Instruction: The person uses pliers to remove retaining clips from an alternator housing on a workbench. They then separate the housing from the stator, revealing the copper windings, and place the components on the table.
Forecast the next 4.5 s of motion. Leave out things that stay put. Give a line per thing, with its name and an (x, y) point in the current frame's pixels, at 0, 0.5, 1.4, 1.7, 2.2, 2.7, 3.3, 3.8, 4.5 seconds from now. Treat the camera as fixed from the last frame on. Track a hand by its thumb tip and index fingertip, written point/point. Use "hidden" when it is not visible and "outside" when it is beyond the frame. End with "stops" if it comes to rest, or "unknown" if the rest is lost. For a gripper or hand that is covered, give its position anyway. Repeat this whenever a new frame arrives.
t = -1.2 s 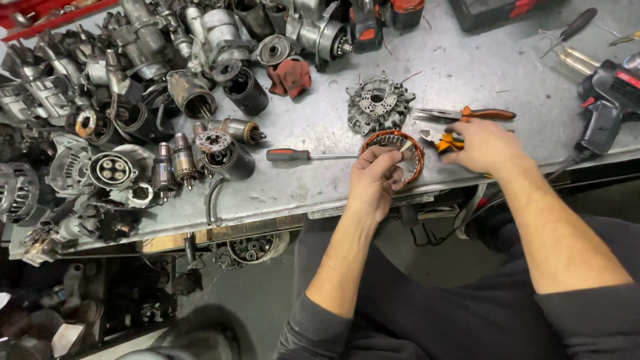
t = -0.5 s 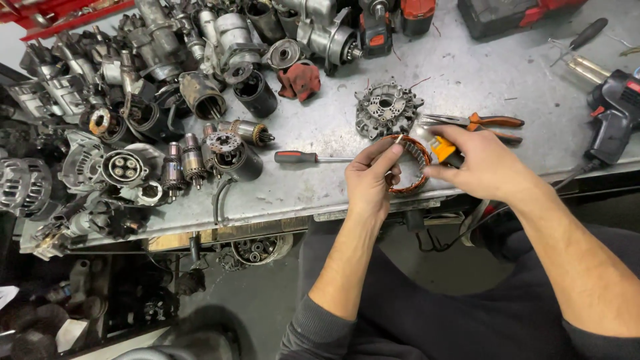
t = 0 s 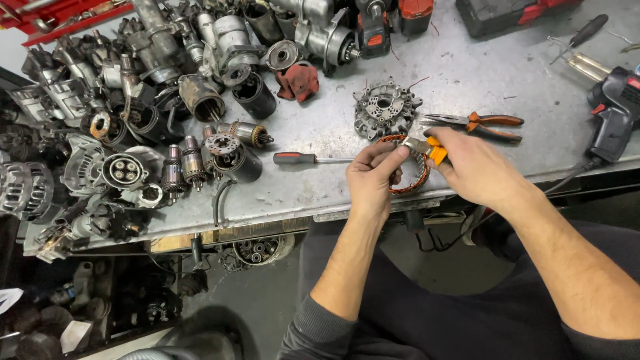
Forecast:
yellow-handled cutting pliers: (436, 153) (431, 154) (433, 158) (457, 132) (455, 148) (454, 154) stops
small metal sleeve clip: (405, 142) (401, 143) (404, 147) (399, 146) (385, 156) (396, 173) (394, 187) (384, 191) hidden
left hand: (402, 152)/(394, 146) (400, 152)/(392, 146) (404, 153)/(392, 142) (397, 155)/(389, 143) (382, 166)/(379, 158) (393, 180)/(382, 175) (395, 196)/(374, 179) (393, 196)/(379, 181) (391, 199)/(386, 193)
right hand: (438, 165)/(433, 131) (422, 165)/(429, 143) (413, 168)/(426, 144) (434, 154)/(453, 126) (458, 160)/(467, 129) (399, 177)/(395, 167) (409, 185)/(400, 178) (402, 192)/(401, 189) (407, 193)/(403, 175)

